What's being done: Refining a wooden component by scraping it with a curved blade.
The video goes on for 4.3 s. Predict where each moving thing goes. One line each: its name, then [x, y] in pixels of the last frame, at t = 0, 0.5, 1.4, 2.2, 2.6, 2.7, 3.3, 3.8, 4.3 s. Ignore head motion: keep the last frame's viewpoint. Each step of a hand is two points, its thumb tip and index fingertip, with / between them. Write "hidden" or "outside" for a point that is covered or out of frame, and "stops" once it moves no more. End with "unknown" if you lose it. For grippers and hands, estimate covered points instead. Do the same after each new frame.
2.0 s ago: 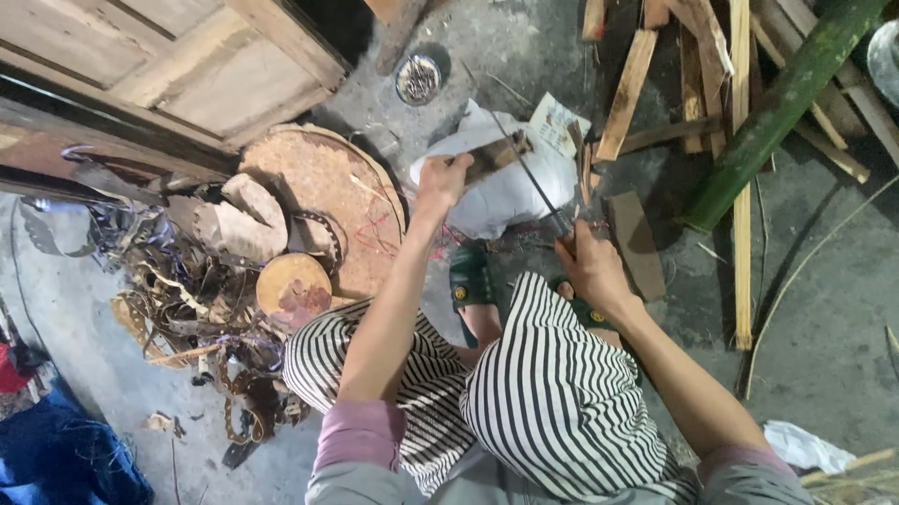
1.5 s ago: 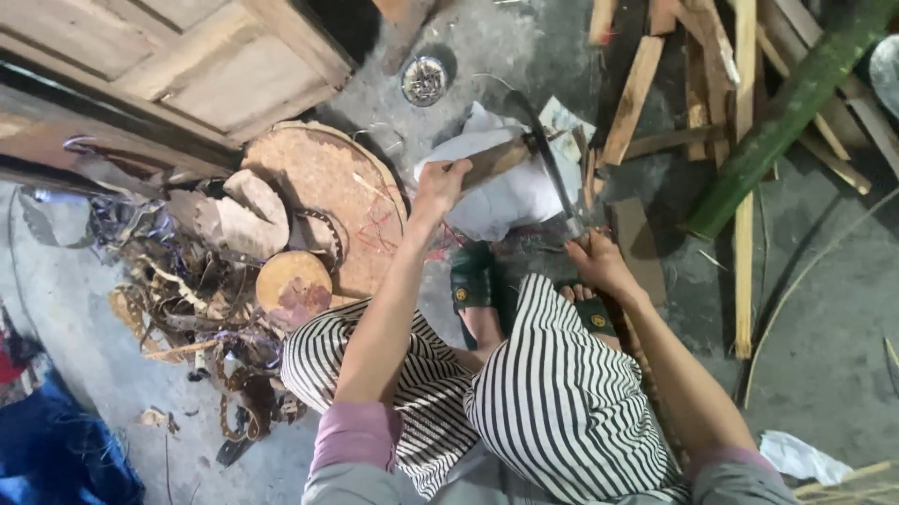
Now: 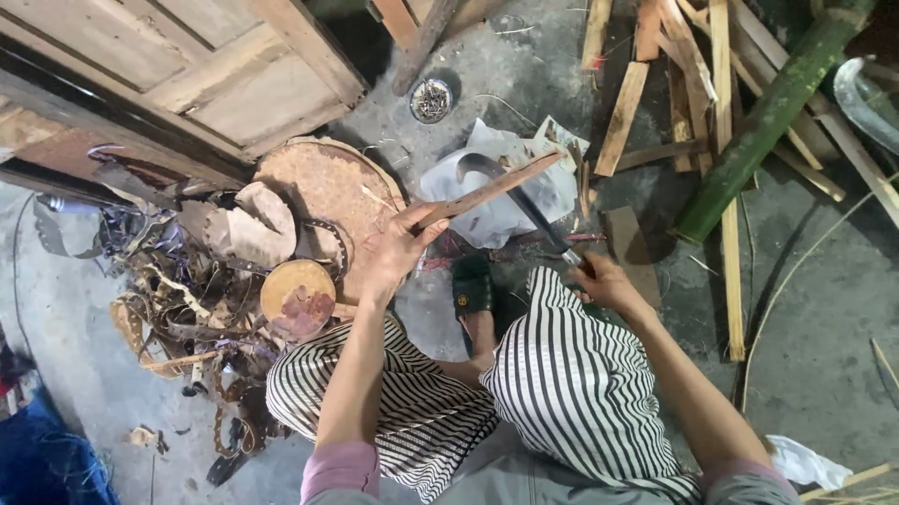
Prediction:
flat wooden slat: [486, 192] [498, 209] [496, 215] [508, 228] [477, 226] [483, 230] [489, 233] [489, 229] [494, 216]
curved billhook with long wooden handle: [562, 248] [540, 238] stops
left hand: [451, 223]/[450, 208] [439, 243]/[448, 222] [472, 256]/[485, 241] [460, 262]/[470, 260] [439, 275]/[426, 228] [457, 277]/[441, 242] [477, 263]/[452, 231] [462, 259]/[449, 227] [419, 229]/[442, 230]
right hand: [570, 269]/[579, 263] [584, 180]/[571, 211] [554, 229]/[540, 231] [555, 197]/[564, 173] [549, 193]/[547, 197] [536, 206]/[534, 209] [521, 235]/[518, 242] [531, 226]/[525, 233] [573, 192]/[569, 200]

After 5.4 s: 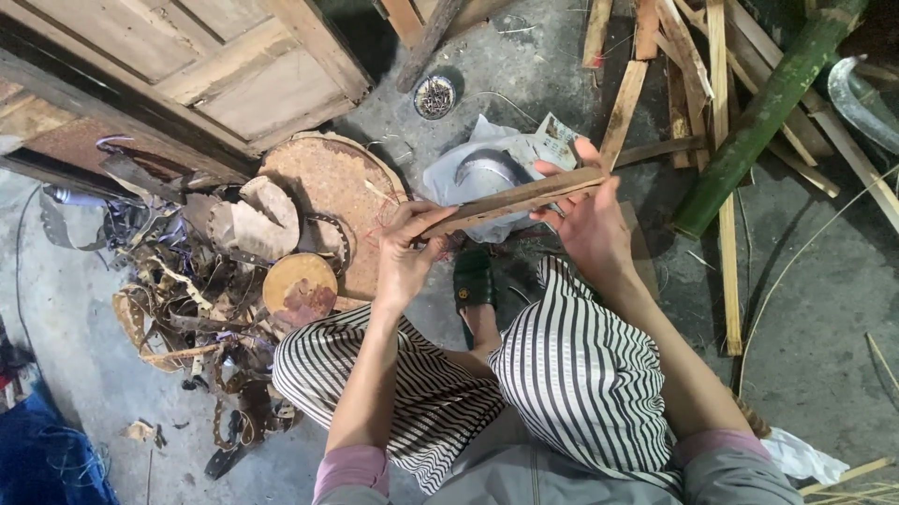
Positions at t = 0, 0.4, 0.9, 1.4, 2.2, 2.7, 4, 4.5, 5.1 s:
flat wooden slat: [511, 202] [508, 201] [517, 207] [497, 187] [452, 183] [490, 162] [497, 150] [494, 160] [494, 159]
curved billhook with long wooden handle: [548, 216] [548, 216] [548, 216] [548, 216] [576, 228] [583, 216] [567, 205] [561, 212] [558, 208]
left hand: [444, 232]/[452, 209] [444, 231]/[448, 209] [471, 241]/[475, 227] [447, 211]/[447, 210] [408, 201]/[412, 206] [466, 172]/[467, 179] [470, 146]/[456, 155] [475, 157]/[458, 162] [474, 164]/[454, 165]
right hand: [618, 179]/[584, 141] [606, 184]/[577, 145] [567, 193]/[577, 160] [563, 194]/[578, 161] [585, 247]/[578, 239] [582, 259]/[592, 244] [565, 244]/[583, 238] [559, 242]/[571, 242] [553, 236]/[561, 233]

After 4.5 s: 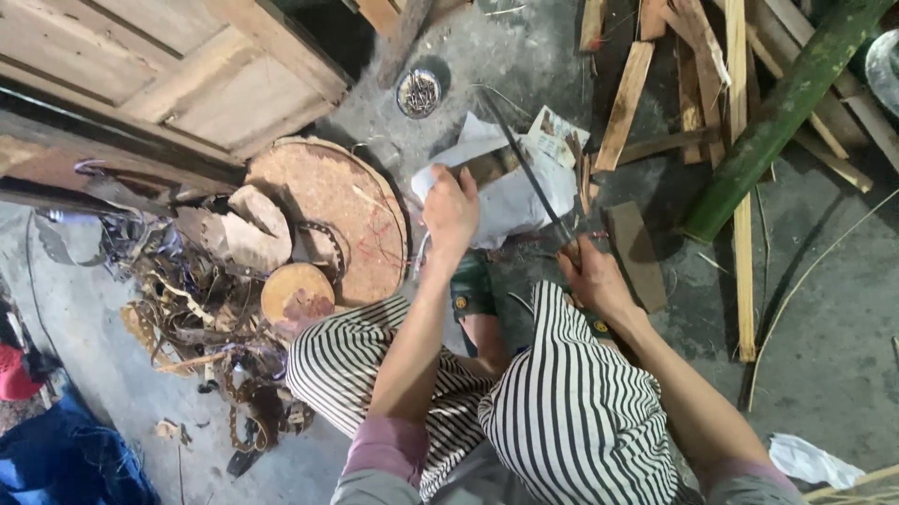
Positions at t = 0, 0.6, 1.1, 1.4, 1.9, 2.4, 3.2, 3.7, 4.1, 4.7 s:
curved billhook with long wooden handle: [559, 229] [556, 223] [563, 223] [554, 208] [577, 214] [562, 225] [579, 208] [584, 211] [569, 224] [566, 239]
right hand: [559, 256]/[573, 254] [553, 249]/[562, 244] [560, 245]/[572, 245] [554, 248]/[576, 234] [575, 251]/[589, 249] [556, 253]/[569, 252] [566, 244]/[581, 232] [576, 254]/[596, 239] [568, 254]/[577, 253] [568, 261]/[578, 260]

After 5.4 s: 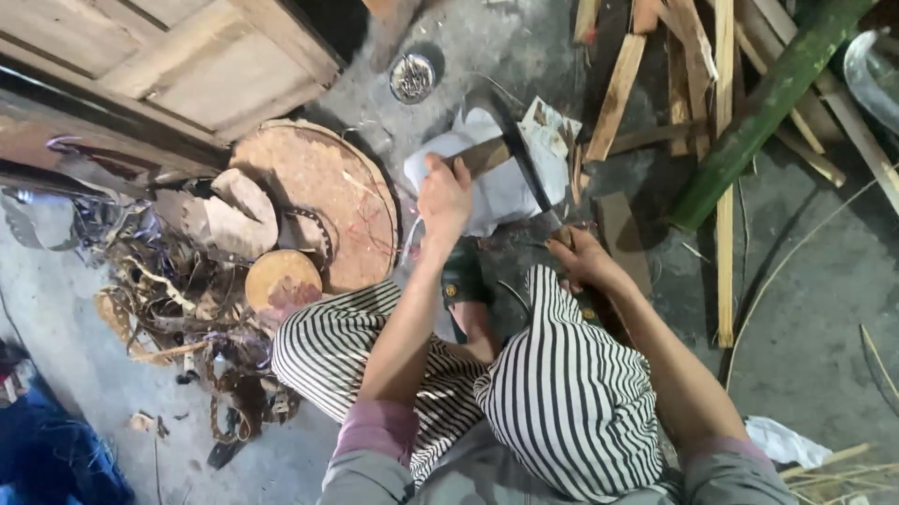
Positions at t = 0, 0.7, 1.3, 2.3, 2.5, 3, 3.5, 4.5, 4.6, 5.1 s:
curved billhook with long wooden handle: [549, 216] [553, 222] [548, 206] [550, 203] [545, 204] [544, 198] [547, 206] [546, 206] [543, 195] [552, 208]
right hand: [550, 252]/[560, 251] [548, 245]/[563, 246] [555, 234]/[567, 231] [559, 229]/[573, 224] [548, 234]/[558, 234] [545, 232]/[562, 223] [550, 237]/[559, 236] [546, 237]/[562, 232] [546, 234]/[565, 221] [548, 236]/[558, 243]

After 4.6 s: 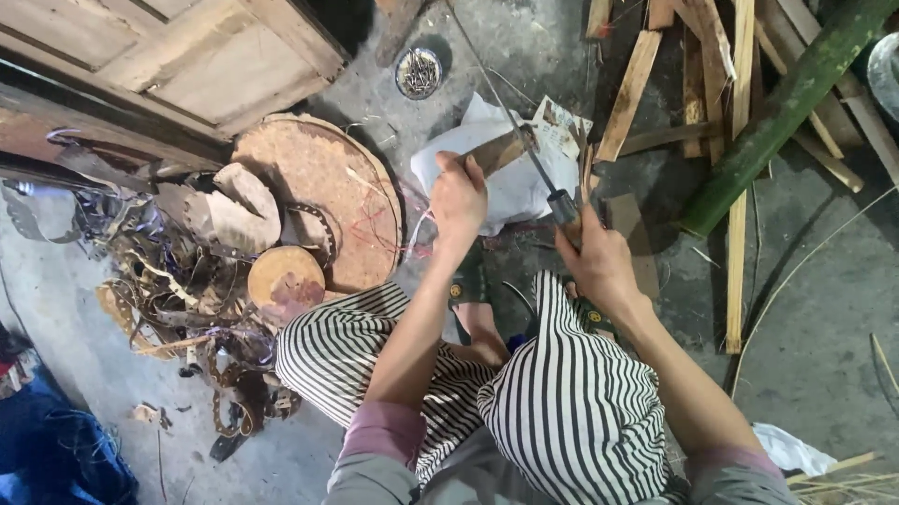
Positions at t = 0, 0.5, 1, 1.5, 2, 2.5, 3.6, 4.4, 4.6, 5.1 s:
flat wooden slat: [490, 154] [487, 165] [481, 167] [475, 167] [479, 200] [461, 229] [474, 229] [466, 246] stops
curved billhook with long wooden handle: [556, 198] [562, 211] [558, 203] [578, 215] [288, 386] stops
left hand: [471, 163]/[456, 166] [452, 170]/[442, 176] [446, 181]/[445, 187] [428, 187]/[434, 185] [411, 222]/[419, 205] [419, 235]/[427, 209] [445, 224]/[452, 187] [487, 256]/[465, 221] [482, 258]/[476, 235] [473, 263]/[477, 232]
right hand: [557, 237]/[575, 224] [556, 237]/[566, 244] [559, 237]/[575, 233] [574, 230]/[585, 230] [583, 202]/[555, 173] [517, 250]/[499, 228] [497, 256]/[485, 247] [491, 249]/[476, 241] [490, 247]/[473, 241] [491, 236]/[478, 225]

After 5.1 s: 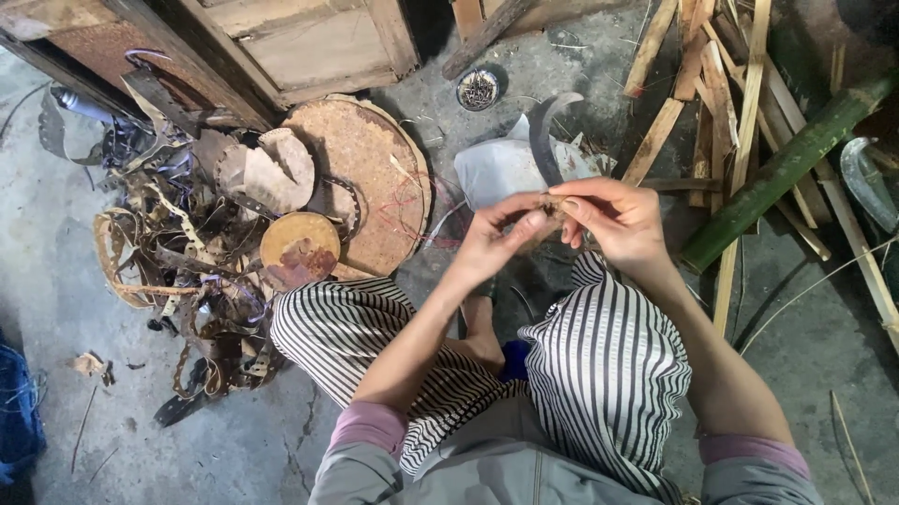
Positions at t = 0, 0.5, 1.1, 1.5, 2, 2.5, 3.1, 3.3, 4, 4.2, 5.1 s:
flat wooden slat: [545, 206] [532, 195] [529, 201] [527, 207] [517, 193] [510, 234] [523, 199] [526, 211] [454, 214] [494, 193] [523, 195]
left hand: [547, 221]/[555, 196] [531, 208]/[536, 188] [539, 212]/[541, 208] [545, 220]/[550, 214] [530, 211]/[537, 229] [533, 235]/[535, 245] [520, 230]/[521, 186] [526, 242]/[528, 198] [469, 200]/[487, 197] [505, 214]/[505, 180] [540, 215]/[538, 193]
right hand: [568, 201]/[559, 189] [553, 189]/[551, 207] [546, 187]/[548, 203] [543, 201]/[550, 218] [540, 209]/[549, 233] [540, 221]/[554, 241] [537, 204]/[531, 238] [541, 216]/[540, 247] [613, 240]/[616, 224] [570, 211]/[553, 169] [537, 188]/[540, 198]

